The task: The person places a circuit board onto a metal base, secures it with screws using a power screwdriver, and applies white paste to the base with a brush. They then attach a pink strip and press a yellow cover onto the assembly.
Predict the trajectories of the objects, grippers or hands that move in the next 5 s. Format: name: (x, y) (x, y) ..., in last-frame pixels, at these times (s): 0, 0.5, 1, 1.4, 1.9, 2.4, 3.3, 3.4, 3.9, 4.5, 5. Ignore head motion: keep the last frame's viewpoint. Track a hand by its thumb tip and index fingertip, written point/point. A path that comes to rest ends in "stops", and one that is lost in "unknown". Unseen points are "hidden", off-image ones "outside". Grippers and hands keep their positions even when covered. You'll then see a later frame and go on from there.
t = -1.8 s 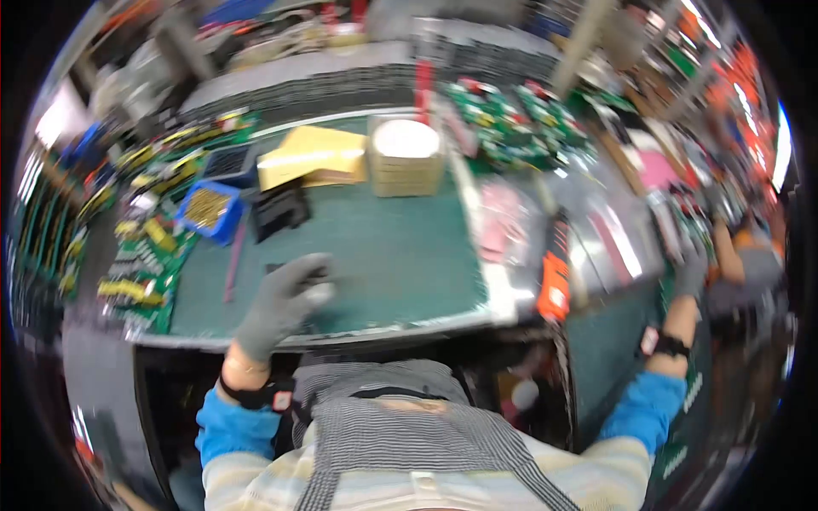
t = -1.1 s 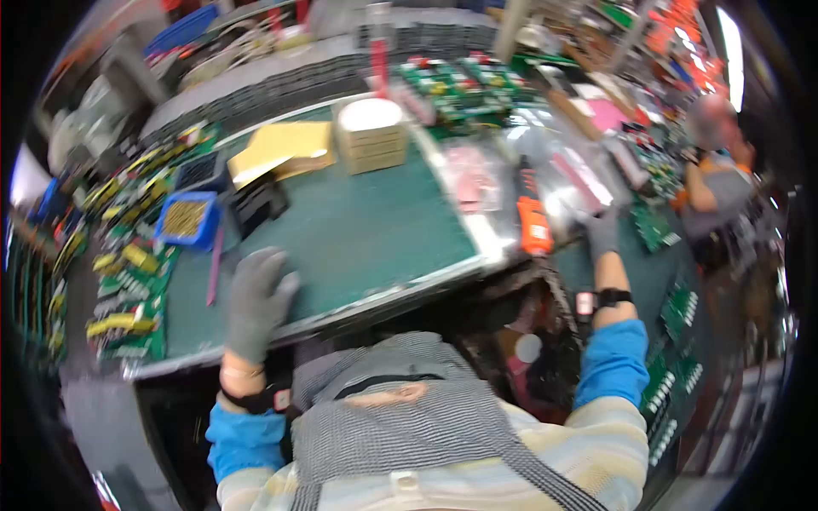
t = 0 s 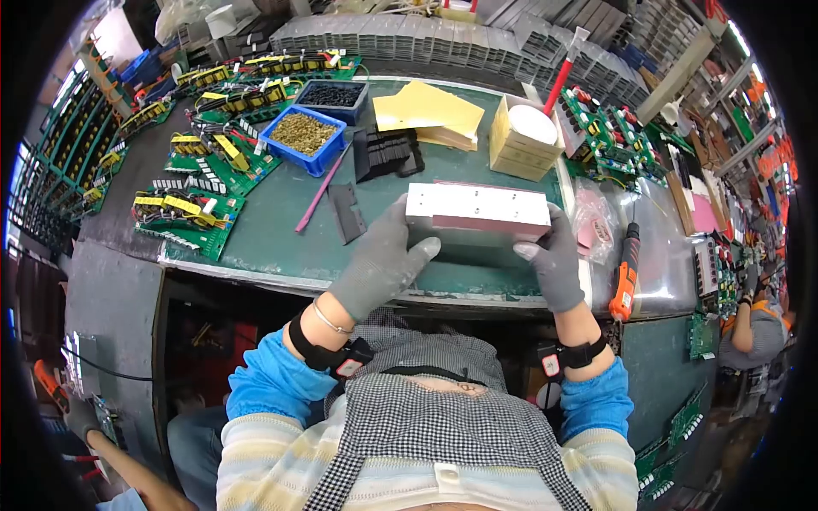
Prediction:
aluminum heat sink block: (477, 227) (490, 228) (495, 241) (491, 252) (491, 252) (491, 252) (491, 252) (491, 252) (491, 252) (492, 253) (506, 233)
aluminum heat sink block: (478, 194) (493, 203) (500, 208) (500, 208) (503, 211) (502, 211) (503, 210) (502, 210) (501, 208) (520, 206) (520, 206)
left hand: (436, 241)/(421, 211) (454, 258)/(428, 212) (463, 269)/(440, 221) (438, 252)/(419, 208) (476, 217)/(473, 192) (467, 215)/(466, 194) (473, 216)/(467, 192) (474, 217)/(466, 192) (473, 207)/(464, 181) (455, 270)/(441, 218) (480, 244)/(453, 210)
right hand: (519, 248)/(534, 205) (529, 263)/(545, 224) (538, 266)/(551, 235) (563, 259)/(578, 226) (538, 225)/(542, 176) (540, 223)/(540, 180) (540, 224)/(540, 185) (540, 223)/(540, 186) (545, 220)/(549, 180) (530, 281)/(544, 243) (546, 251)/(567, 221)

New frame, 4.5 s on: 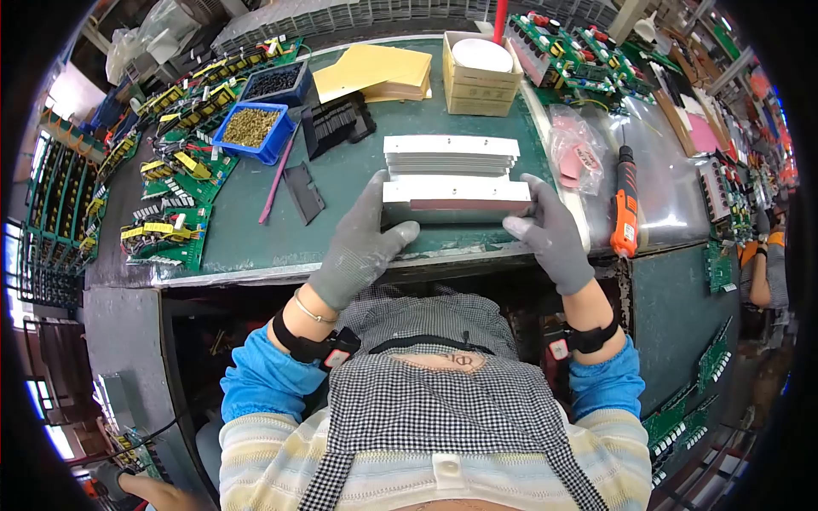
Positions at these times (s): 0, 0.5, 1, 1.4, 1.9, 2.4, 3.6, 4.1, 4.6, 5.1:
aluminum heat sink block: (456, 202) (469, 177) (468, 176) (467, 176) (468, 175) (467, 176) (467, 177) (482, 180) (498, 177) (490, 181)
left hand: (414, 228)/(391, 176) (437, 195)/(405, 164) (442, 184)/(406, 179) (440, 184)/(406, 175) (442, 185)/(415, 177) (444, 184)/(417, 176) (439, 188)/(410, 172) (474, 207)/(421, 151) (481, 213)/(418, 159) (429, 304)/(407, 243)
right hand: (508, 226)/(519, 181) (521, 190)/(542, 152) (518, 180)/(526, 151) (518, 181)/(526, 153) (517, 182)/(525, 156) (517, 180)/(524, 155) (519, 186)/(525, 162) (534, 187)/(541, 147) (559, 192)/(559, 150) (609, 218)/(609, 168)

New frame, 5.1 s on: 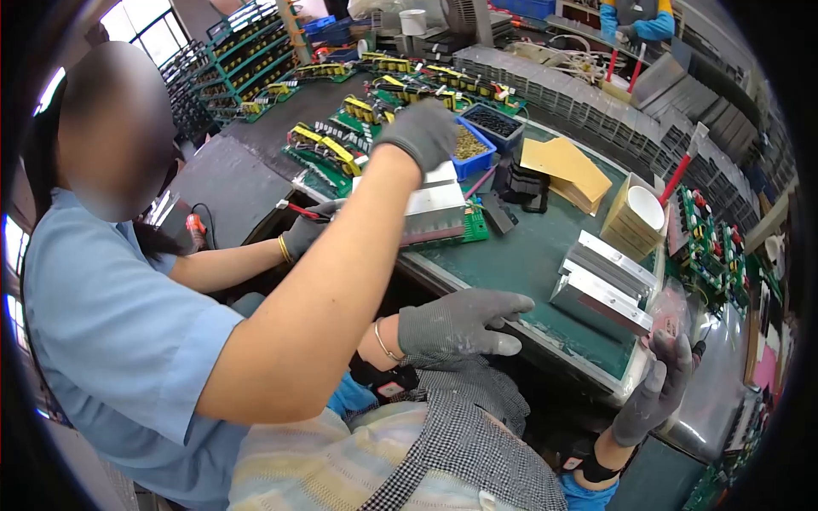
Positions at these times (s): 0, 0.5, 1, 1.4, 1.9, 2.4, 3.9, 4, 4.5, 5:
green circuit board with yellow transformers and cable: (329, 156) (329, 156) (329, 156) (329, 156) (337, 166) (329, 163) (384, 119) (408, 117) (422, 189) (429, 190)
left hand: (513, 346)/(524, 300) (548, 198)/(552, 147) (330, 101)/(336, 95) (313, 131)/(335, 129) (331, 141)/(350, 143) (324, 135)/(347, 141) (315, 108)/(321, 105) (314, 95)/(320, 89) (390, 181)/(389, 167) (397, 189)/(391, 163)
right hand: (660, 366)/(680, 333) (634, 369)/(651, 319) (637, 321)/(642, 292) (406, 185)/(407, 155) (355, 163)/(365, 160) (322, 175)/(337, 170) (403, 104)/(417, 100) (431, 108)/(441, 95) (440, 186)/(438, 163) (454, 146)/(457, 146)

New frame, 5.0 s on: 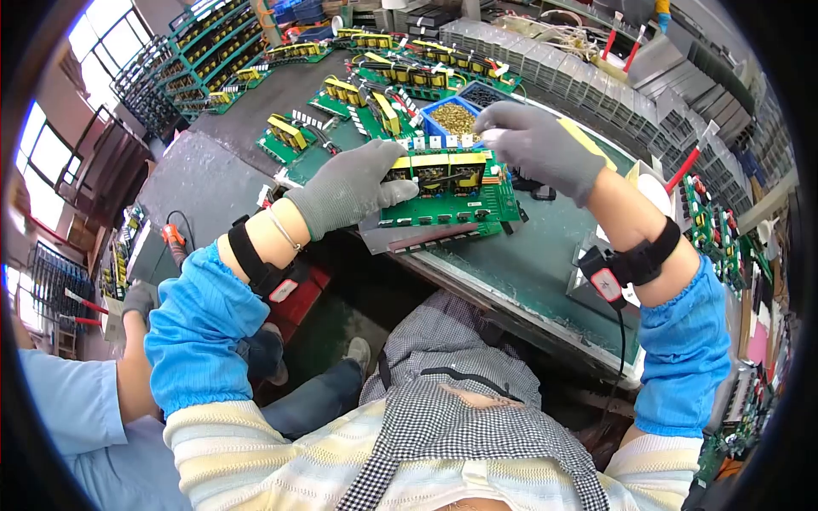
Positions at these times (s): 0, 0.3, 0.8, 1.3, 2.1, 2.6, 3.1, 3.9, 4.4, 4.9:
green circuit board with yellow transformers and cable: (446, 188) (442, 192) (442, 200) (444, 189) (446, 193) (455, 179) (692, 232) (654, 276) (642, 282) (639, 281)
left hand: (410, 189)/(398, 156) (387, 170)/(399, 159) (396, 201)/(403, 158) (404, 189)/(400, 154) (417, 199)/(415, 155) (392, 186)/(410, 132) (644, 166)/(632, 188) (624, 231)/(617, 256) (598, 251)/(605, 227) (588, 290)/(607, 261)
right hand: (479, 141)/(477, 138) (420, 169)/(433, 147) (411, 182)/(419, 161) (434, 173)/(459, 148) (460, 192)/(478, 166) (547, 162)/(518, 145) (748, 304)/(742, 277) (693, 285)/(686, 290) (679, 296)/(668, 291) (675, 303)/(668, 292)

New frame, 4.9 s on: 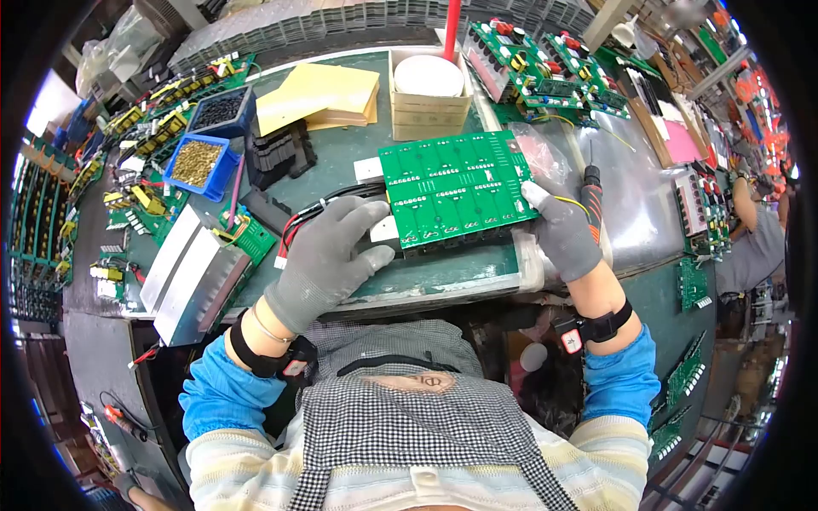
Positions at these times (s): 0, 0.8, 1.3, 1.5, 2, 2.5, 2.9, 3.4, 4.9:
orange and black power screwdriver: (592, 207) (592, 207) (592, 207) (592, 207) (592, 207) (592, 207) (591, 240) (740, 223) (532, 273)
left hand: (379, 253)/(382, 205) (378, 252)/(392, 207) (378, 248)/(397, 203) (376, 248)/(396, 203) (302, 254)/(294, 185) (207, 174)/(231, 125) (204, 171)/(200, 164) (182, 100)/(190, 95) (360, 272)/(362, 252)
right hand: (526, 183)/(511, 172) (528, 187)/(507, 172) (529, 187)/(508, 172) (527, 187)/(507, 173) (571, 193)/(557, 185) (605, 212)/(598, 195) (596, 219)/(588, 208) (687, 187)/(707, 164) (632, 318)/(610, 72)

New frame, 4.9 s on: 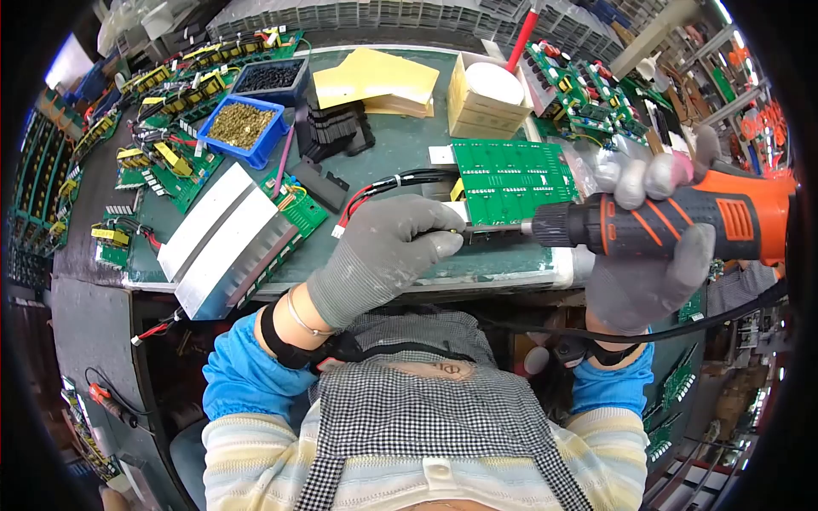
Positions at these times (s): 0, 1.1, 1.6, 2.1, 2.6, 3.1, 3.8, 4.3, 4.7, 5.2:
orange and black power screwdriver: (671, 222) (721, 215) (728, 194) (705, 139) (676, 110) (710, 187) (711, 202) (713, 200) (705, 186) (700, 170)
small brass screw: (465, 230) hidden (583, 199) (583, 186) (567, 187) hidden hidden hidden hidden hidden
small brass screw: hidden hidden hidden hidden hidden hidden (502, 210) (506, 208) (500, 205) (531, 202)
left hand: (453, 246)/(452, 228) (523, 226)/(521, 214) (527, 210)/(526, 170) (521, 229)/(514, 193) (516, 230)/(513, 189) (521, 255)/(524, 188) (510, 225)/(508, 216) (509, 224)/(509, 208) (499, 216)/(498, 198) (484, 189)/(482, 183)
right hand: (711, 245)/(685, 124) (722, 217)/(705, 168) (707, 202)/(700, 135) (658, 165)/(642, 108) (668, 140)/(631, 55) (729, 213)/(707, 104) (736, 246)/(727, 123) (733, 227)/(716, 128) (718, 188)/(693, 120) (661, 182)/(663, 142)

